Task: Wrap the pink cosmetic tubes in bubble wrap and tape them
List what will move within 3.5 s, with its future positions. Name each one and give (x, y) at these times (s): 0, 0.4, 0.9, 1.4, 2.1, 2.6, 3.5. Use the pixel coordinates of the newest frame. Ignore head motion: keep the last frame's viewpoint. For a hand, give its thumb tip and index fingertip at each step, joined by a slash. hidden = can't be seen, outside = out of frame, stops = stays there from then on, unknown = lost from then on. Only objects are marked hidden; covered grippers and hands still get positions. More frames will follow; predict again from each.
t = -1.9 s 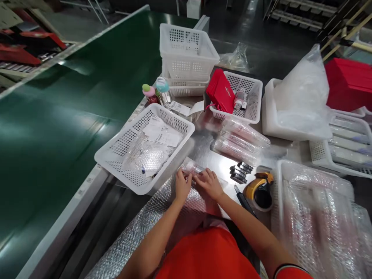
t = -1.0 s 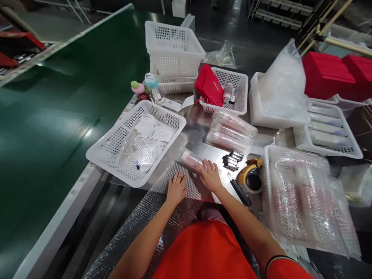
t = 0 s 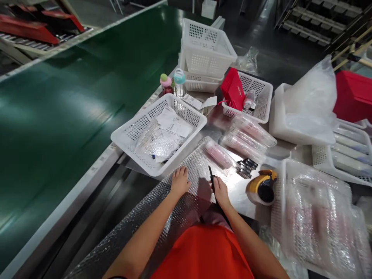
pink cosmetic tube: (217, 154) (217, 154) (217, 154) (217, 154) (222, 152) (219, 149) (224, 148)
long bubble wrap sheet: (157, 205) (154, 211) (150, 213) (154, 211) (144, 218) (144, 223) hidden
cut piece of bubble wrap: hidden hidden hidden (206, 170) (208, 158) stops
black utility knife: (212, 177) (196, 171) (195, 173) (243, 211) (245, 207) (247, 204) (247, 204)
left hand: (188, 180)/(187, 169) (185, 181)/(184, 168) (182, 181)/(182, 168) (186, 181)/(183, 167) (180, 188)/(185, 178) (161, 205)/(166, 196) (223, 180)/(223, 179)
right hand: (214, 179)/(210, 179) (195, 172)/(197, 171) (191, 170)/(191, 169) (244, 211)/(242, 209) (217, 166)/(219, 165) (223, 156)/(219, 149) (223, 159)/(219, 150)

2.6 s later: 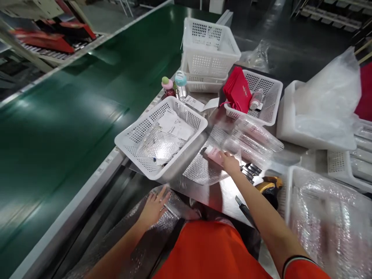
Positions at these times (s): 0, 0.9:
left hand: (160, 208)/(166, 199) (223, 186)/(223, 185)

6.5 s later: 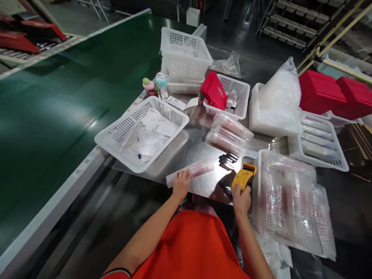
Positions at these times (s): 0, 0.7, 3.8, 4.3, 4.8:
pink cosmetic tube: (195, 170) (188, 177) (226, 125) hidden hidden
cut piece of bubble wrap: (189, 172) (183, 178) (225, 125) hidden hidden
yellow tape dispenser: (244, 178) (195, 172) (242, 170) stops
right hand: (239, 185)/(240, 187) (197, 172)/(197, 177) (221, 134)/(233, 123) unknown

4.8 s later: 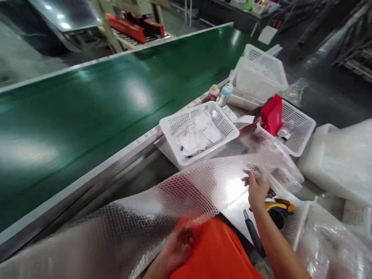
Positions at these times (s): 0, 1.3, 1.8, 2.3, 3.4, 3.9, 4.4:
pink cosmetic tube: (285, 130) hidden hidden (224, 168) (224, 172) (224, 177) (224, 173)
long bubble wrap sheet: (163, 201) hidden (198, 179) (180, 194) (180, 196) (183, 195) (177, 196)

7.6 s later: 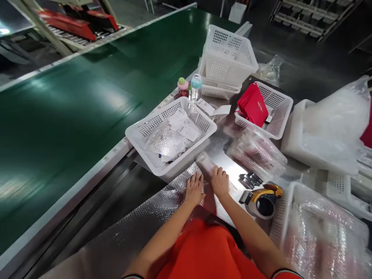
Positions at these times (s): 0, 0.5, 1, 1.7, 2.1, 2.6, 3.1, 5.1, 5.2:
pink cosmetic tube: (210, 168) (211, 170) (216, 177) (217, 177) (215, 171) (215, 171) (215, 171) (210, 179) (210, 177)
long bubble wrap sheet: (160, 213) (159, 209) (174, 212) (171, 214) (161, 211) (151, 216) (157, 214) hidden hidden
black utility knife: hidden hidden hidden (252, 225) (206, 183) (197, 172) (247, 224) (253, 237) (253, 237)
left hand: (203, 193)/(202, 176) (200, 195)/(198, 173) (207, 173)/(213, 169) (207, 178)/(213, 170) (190, 184)/(191, 172) (189, 184)/(189, 171) (188, 184)/(186, 172) (206, 181)/(211, 175) (206, 181)/(211, 176)
right hand: (213, 177)/(216, 168) (211, 178)/(214, 166) (227, 189)/(231, 178) (250, 226)/(250, 216) (207, 186)/(207, 183) (198, 174)/(198, 172) (251, 230)/(253, 223) (225, 192)/(225, 187) (245, 200)/(247, 197)

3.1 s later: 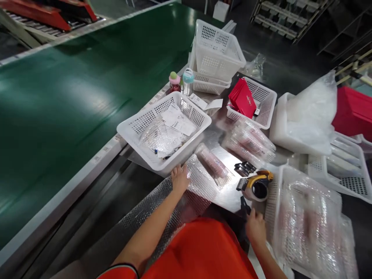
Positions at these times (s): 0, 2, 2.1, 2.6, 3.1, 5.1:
pink cosmetic tube: (212, 164) (209, 170) (210, 169) (211, 169) (205, 170) (210, 167)
black utility knife: (246, 207) (253, 218) (253, 218) (253, 218) (253, 218) hidden
yellow tape dispenser: (256, 186) (256, 186) (260, 186) (263, 190) (217, 170) (249, 183)
left hand: (188, 177)/(185, 165) (205, 172)/(210, 166) (205, 172)/(210, 168) (204, 173)/(210, 169) (205, 173)/(208, 172) (223, 162)/(219, 162)
right hand: (250, 212)/(251, 206) (224, 181)/(224, 176) (243, 186)/(244, 183) (262, 196)/(260, 198) (226, 169)/(221, 176) (254, 185)/(253, 191)

